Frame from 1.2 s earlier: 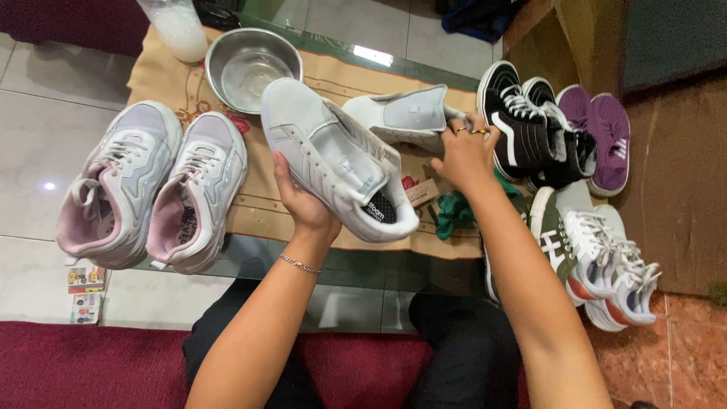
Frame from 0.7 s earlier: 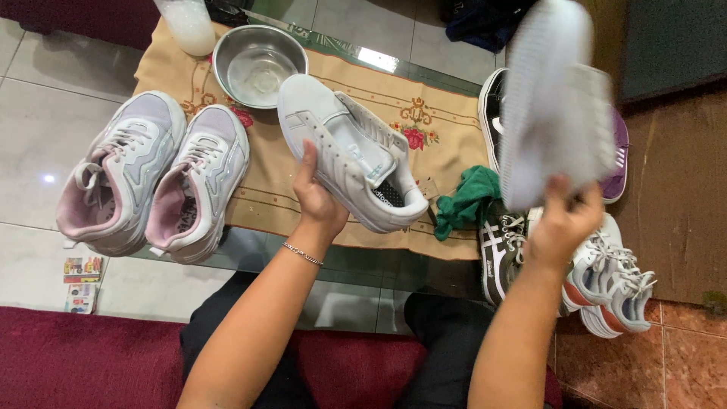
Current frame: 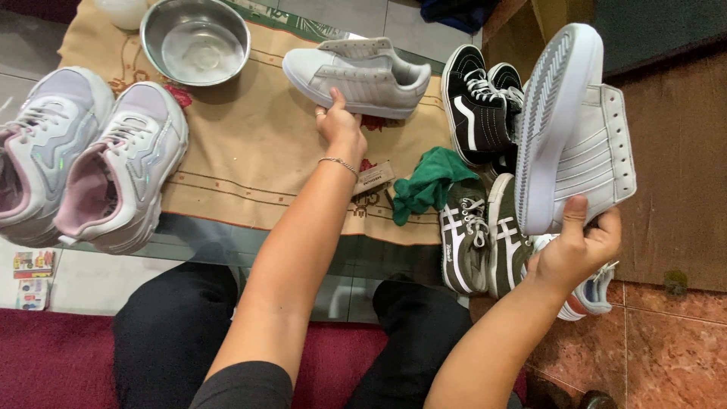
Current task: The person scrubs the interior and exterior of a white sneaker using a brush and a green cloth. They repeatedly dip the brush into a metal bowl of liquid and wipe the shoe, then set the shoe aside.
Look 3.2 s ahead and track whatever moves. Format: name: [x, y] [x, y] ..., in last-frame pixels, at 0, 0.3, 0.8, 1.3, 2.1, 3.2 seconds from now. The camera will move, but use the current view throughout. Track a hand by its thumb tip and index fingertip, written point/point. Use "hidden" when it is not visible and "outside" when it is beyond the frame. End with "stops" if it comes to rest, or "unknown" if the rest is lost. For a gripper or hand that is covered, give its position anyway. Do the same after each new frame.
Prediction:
white laceless sneaker: [571, 131] [554, 123] [327, 110] [323, 135] [306, 129] [285, 132]
left hand: [331, 88]/[320, 98] [343, 108]/[336, 106] [290, 101]/[325, 92] [289, 122]/[336, 124] [277, 121]/[316, 102] [251, 125]/[309, 109]
right hand: [580, 192]/[589, 188] [563, 186]/[573, 181] [352, 218]/[357, 191] [406, 154]/[411, 144] [334, 182]/[332, 146] [323, 220]/[325, 172]

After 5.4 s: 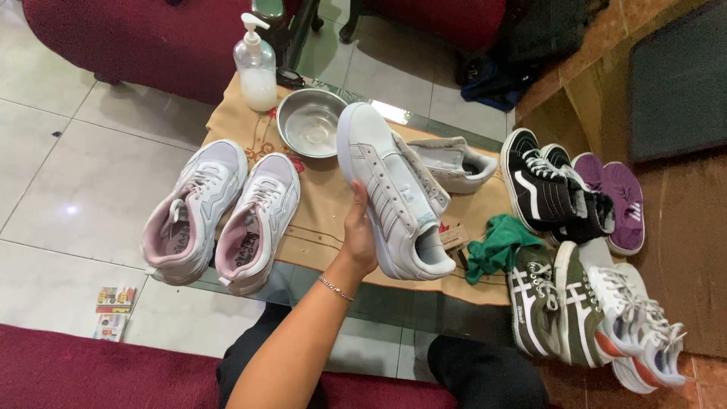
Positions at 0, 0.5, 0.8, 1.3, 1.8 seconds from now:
white laceless sneaker: [392, 191] [420, 209] [421, 206] [465, 199] [418, 205]
left hand: [354, 179]/[393, 161] [397, 205]/[420, 192] [398, 198]/[386, 171] [430, 232]/[428, 187] [375, 193]/[387, 177]

